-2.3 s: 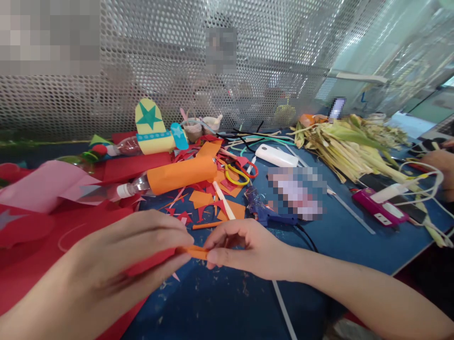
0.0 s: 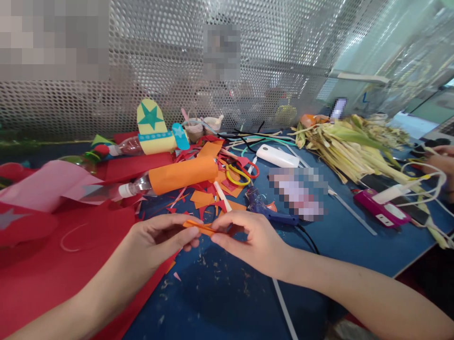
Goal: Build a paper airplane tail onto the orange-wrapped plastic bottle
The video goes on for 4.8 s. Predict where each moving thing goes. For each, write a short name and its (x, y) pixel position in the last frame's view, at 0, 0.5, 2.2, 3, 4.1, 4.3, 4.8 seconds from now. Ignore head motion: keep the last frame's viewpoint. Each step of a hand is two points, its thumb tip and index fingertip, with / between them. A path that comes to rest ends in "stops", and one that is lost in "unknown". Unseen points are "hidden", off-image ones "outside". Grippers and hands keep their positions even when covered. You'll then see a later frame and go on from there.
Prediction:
orange rolled paper tube: (200, 228) (201, 227) (204, 232) (204, 236) (207, 239) (208, 240) (208, 242)
dark blue hot glue gun: (268, 214) (268, 214) (262, 218) (262, 202) (227, 251) (238, 250) (248, 252)
left hand: (199, 232)/(199, 230) (200, 229)/(202, 224) (202, 226)/(203, 228) (203, 232)/(205, 233) (207, 236)/(211, 237) stops
right hand: (212, 240)/(208, 235) (211, 237)/(210, 233) (283, 217)/(265, 202) (258, 213)/(248, 212) (231, 263)/(245, 278) (242, 271)/(243, 261) (249, 270)/(242, 252)

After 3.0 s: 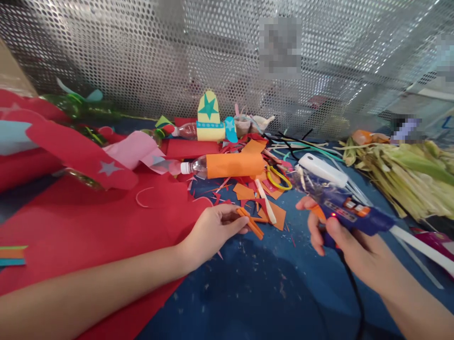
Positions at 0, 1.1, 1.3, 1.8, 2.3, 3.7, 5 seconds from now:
orange rolled paper tube: (250, 223) (251, 226) (251, 228) (252, 230) stops
dark blue hot glue gun: (344, 206) (292, 241) (296, 244) (300, 250) (299, 250) (298, 261) (291, 250)
left hand: (250, 219)/(250, 220) (251, 224)/(255, 226) (251, 223)/(254, 222) (252, 226)/(256, 224) stops
right hand: (325, 216)/(304, 212) (291, 254)/(294, 273) (294, 265)/(288, 258) (291, 268)/(284, 249) (293, 271)/(283, 249) (295, 280)/(284, 259) (287, 267)/(280, 246)

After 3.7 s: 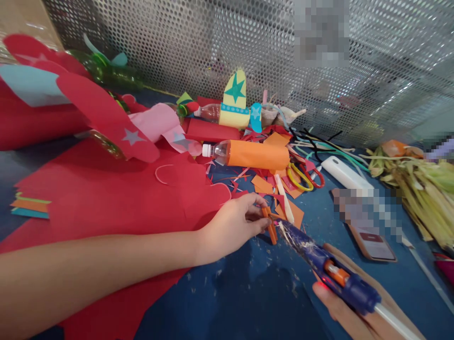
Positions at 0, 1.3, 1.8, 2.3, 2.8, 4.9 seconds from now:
dark blue hot glue gun: (326, 264) (323, 252) (328, 265) (328, 263) (328, 254) hidden
right hand: (313, 282)/(303, 258) (311, 268)/(300, 245) (313, 283)/(305, 257) (312, 281)/(305, 255) (320, 272)/(308, 263) unknown

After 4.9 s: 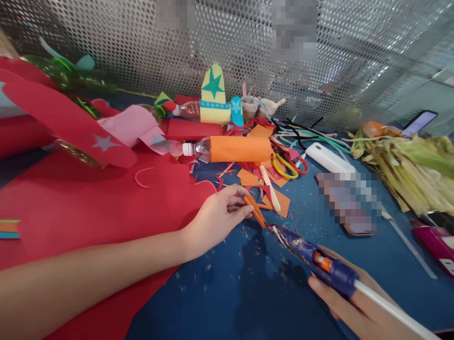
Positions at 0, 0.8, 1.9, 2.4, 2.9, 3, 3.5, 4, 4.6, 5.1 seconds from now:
orange rolled paper tube: (255, 211) (254, 210) (260, 207) (265, 207) (271, 213) (272, 214) (267, 215) (269, 219) (275, 214) (265, 220)
dark blue hot glue gun: hidden (312, 204) (317, 191) stops
left hand: (252, 208)/(249, 201) (252, 207)/(248, 199) (254, 205)/(247, 198) (258, 209)/(248, 207) (259, 220)/(252, 222) (261, 225)/(254, 226) (258, 220)/(260, 219) (257, 225)/(261, 224) (257, 219)/(255, 221) (260, 226)/(260, 223)

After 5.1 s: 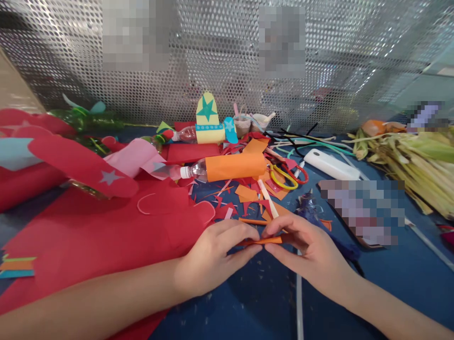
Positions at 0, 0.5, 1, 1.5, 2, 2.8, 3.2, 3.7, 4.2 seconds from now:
orange rolled paper tube: (264, 241) (258, 238) (264, 240) (258, 221) (266, 235) (263, 232) (266, 229) (263, 234) (252, 240)
left hand: (259, 248)/(259, 244) (253, 242)/(263, 239) (253, 244)/(266, 240) (247, 227)/(249, 218) (255, 242)/(254, 238) (254, 241)/(258, 233) (250, 232)/(256, 234) (253, 236)/(256, 237) (255, 241)/(260, 243)
right hand: (267, 243)/(267, 237) (271, 238)/(272, 236) (274, 242)/(273, 240) (279, 222)/(279, 221) (269, 238)/(265, 232) (272, 233)/(269, 236) (273, 233)/(272, 231) (268, 240)/(267, 232) (266, 241)/(266, 246)

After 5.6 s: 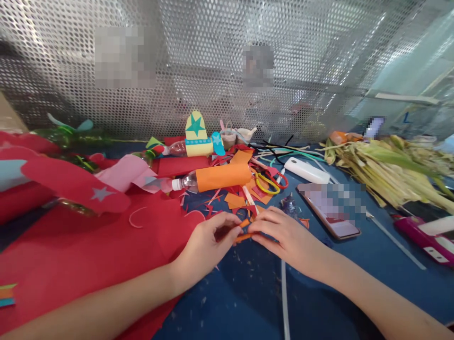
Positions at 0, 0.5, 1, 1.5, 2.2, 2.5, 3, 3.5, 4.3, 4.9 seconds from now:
orange rolled paper tube: (244, 237) (252, 233) (244, 248) (244, 250) (243, 253) (243, 256) (250, 239) (247, 233) (248, 232) (236, 225)
orange rolled paper tube: (243, 225) (246, 230) (236, 243) (237, 246) (235, 250) (235, 251) (243, 236) (243, 230) (243, 232) (226, 225)
scissors with yellow and red handles: (267, 179) (267, 179) (267, 179) (267, 179) (267, 179) (267, 179) (267, 179) (264, 179) (292, 170) hidden
left hand: (238, 228)/(241, 226) (249, 238)/(248, 236) (254, 236)/(250, 237) (256, 238)/(248, 240) (258, 240)/(252, 243) (258, 243)/(251, 244) (260, 243)/(261, 252) (253, 238)/(255, 245) (254, 240)/(256, 244) (246, 224)/(254, 232)
right hand: (254, 237)/(249, 237) (253, 238)/(254, 227) (252, 236)/(249, 227) (252, 239)/(247, 228) (252, 236)/(251, 234) (253, 238)/(250, 234) (254, 232)/(252, 231) (268, 182)/(269, 179) (278, 175)/(293, 180) unknown

